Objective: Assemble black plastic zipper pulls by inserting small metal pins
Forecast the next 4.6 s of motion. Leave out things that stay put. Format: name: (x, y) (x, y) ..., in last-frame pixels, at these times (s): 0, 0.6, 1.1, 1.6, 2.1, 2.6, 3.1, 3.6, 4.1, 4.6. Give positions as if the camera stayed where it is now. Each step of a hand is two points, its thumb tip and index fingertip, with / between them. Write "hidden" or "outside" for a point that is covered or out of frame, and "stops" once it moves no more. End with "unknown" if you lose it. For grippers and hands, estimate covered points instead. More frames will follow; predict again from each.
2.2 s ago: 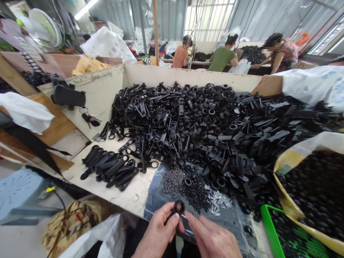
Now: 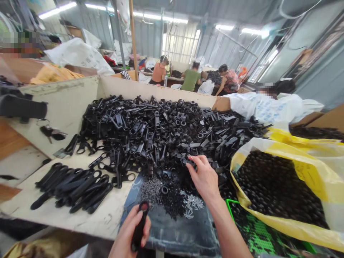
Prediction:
black ring-ended zipper pull: (140, 225) (150, 222) (137, 217) (145, 211) (148, 209) (150, 208) (158, 224) (161, 225) (161, 225) (107, 219)
flat black plastic lever piece: (188, 161) (193, 170) (175, 192) (153, 217) (156, 214) (154, 212) hidden hidden hidden hidden
thin metal pick tool: (201, 175) (198, 168) hidden hidden hidden hidden hidden (174, 216) (178, 211) hidden
left hand: (148, 206)/(150, 206) (150, 205)/(153, 204) (151, 213)/(146, 204) (139, 207)/(148, 198) (151, 206)/(153, 199) (156, 209)/(155, 202) (158, 229)/(146, 198) (161, 237)/(153, 211) (157, 237)/(161, 245) (109, 226)/(107, 235)
right hand: (191, 162)/(189, 157) (182, 165)/(179, 165) unknown

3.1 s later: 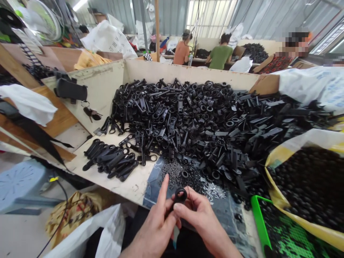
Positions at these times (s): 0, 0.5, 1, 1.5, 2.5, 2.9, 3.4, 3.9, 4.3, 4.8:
black ring-ended zipper pull: (178, 200) (181, 202) (181, 202) (134, 187) (139, 177) stops
black ring-ended zipper pull: hidden hidden hidden hidden (161, 198) (169, 199) (171, 204) (174, 204) (169, 211) (171, 209)
thin metal pick tool: hidden (195, 197) (199, 193) hidden hidden hidden hidden hidden (195, 212) (186, 198)
small black plastic ring insert: hidden hidden hidden hidden (187, 172) (181, 188) (177, 198) (178, 199) (173, 206) hidden
left hand: (178, 204)/(166, 176) (182, 212)/(174, 188) (177, 210)/(181, 218) (136, 192)/(135, 199) (166, 187)/(166, 181) (174, 195)/(176, 187) (175, 203)/(181, 195) unknown
right hand: (176, 204)/(177, 203) (177, 202)/(176, 202) (180, 197)/(178, 196) (157, 179)/(157, 176) (185, 177)/(183, 167) (181, 190)/(178, 181) (178, 202)/(175, 192) (179, 206)/(178, 198) (177, 221)/(175, 201) (174, 201)/(170, 194)

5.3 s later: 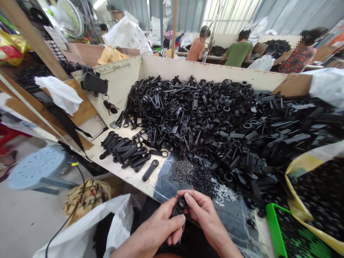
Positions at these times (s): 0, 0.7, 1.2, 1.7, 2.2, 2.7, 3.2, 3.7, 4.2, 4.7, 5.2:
black ring-ended zipper pull: (178, 209) (180, 212) (171, 202) (187, 189) (170, 188) (174, 192) (177, 196) (178, 195) (184, 206) (184, 201) (181, 202)
thin metal pick tool: (193, 195) (192, 202) (204, 202) (217, 202) (211, 199) (205, 195) (207, 201) (208, 204) (209, 206) (202, 207) (193, 205)
left hand: (188, 215)/(188, 203) (189, 219)/(187, 208) (182, 206)/(181, 207) (185, 190)/(186, 194) (184, 187)/(179, 195) (188, 191)/(185, 200) (193, 197)/(185, 207) (191, 197)/(178, 203) (188, 212)/(190, 205) (186, 214)/(187, 210) (184, 201)/(183, 210)
right hand: (184, 194)/(177, 195) (183, 207)/(176, 195) (196, 204)/(191, 193) (208, 195)/(203, 195) (194, 189)/(191, 194) (188, 195)/(188, 194) (192, 202)/(191, 207) (192, 202)/(189, 203) (194, 203)/(192, 203) (190, 201)/(188, 206) (189, 205)/(182, 205)

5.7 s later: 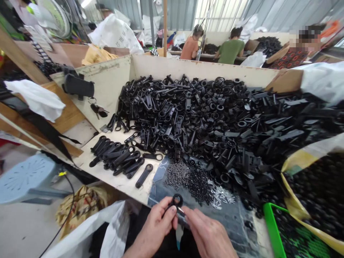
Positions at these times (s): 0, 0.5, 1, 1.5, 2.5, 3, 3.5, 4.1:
thin metal pick tool: (182, 211) (181, 210) (179, 207) (179, 208) (193, 210) (195, 211) (193, 210) (188, 206)
left hand: (177, 203)/(181, 205) (177, 203)/(182, 204) (178, 201)/(180, 210) (177, 202)/(179, 210) (183, 212)/(184, 211) (181, 214)/(185, 204) (180, 215)/(179, 200) (178, 205)/(181, 206)
right hand: (191, 219)/(179, 211) (188, 216)/(178, 219) (189, 218)/(178, 211) (187, 216)/(181, 223) (183, 211)/(179, 195) (182, 214)/(179, 197) (181, 210)/(177, 193) (180, 207)/(176, 190)

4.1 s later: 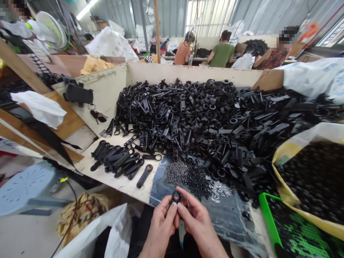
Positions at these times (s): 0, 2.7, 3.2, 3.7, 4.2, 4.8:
black ring-ended zipper pull: (175, 201) hidden hidden hidden outside outside

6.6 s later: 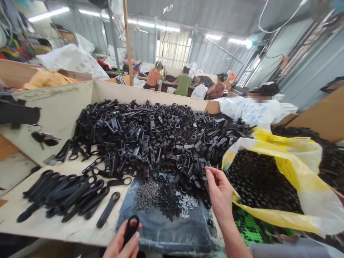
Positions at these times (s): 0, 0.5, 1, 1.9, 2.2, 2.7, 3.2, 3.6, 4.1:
black ring-ended zipper pull: hidden (135, 226) (138, 217) (149, 222) (150, 221) (152, 216) (156, 240) (149, 237) (113, 217)
flat black plastic lever piece: hidden (198, 180) (154, 225) (154, 231) (155, 230) (153, 220) hidden hidden hidden
thin metal pick tool: hidden hidden hidden hidden hidden hidden (165, 230) (159, 219) (151, 207)
right hand: (207, 169)/(200, 168) (193, 170)/(193, 174) (163, 228)/(159, 229) (163, 249)/(157, 236) (164, 249)/(159, 236) (162, 243)/(155, 229) (152, 239)/(147, 238) (148, 237)/(147, 238) (142, 221)/(141, 205)

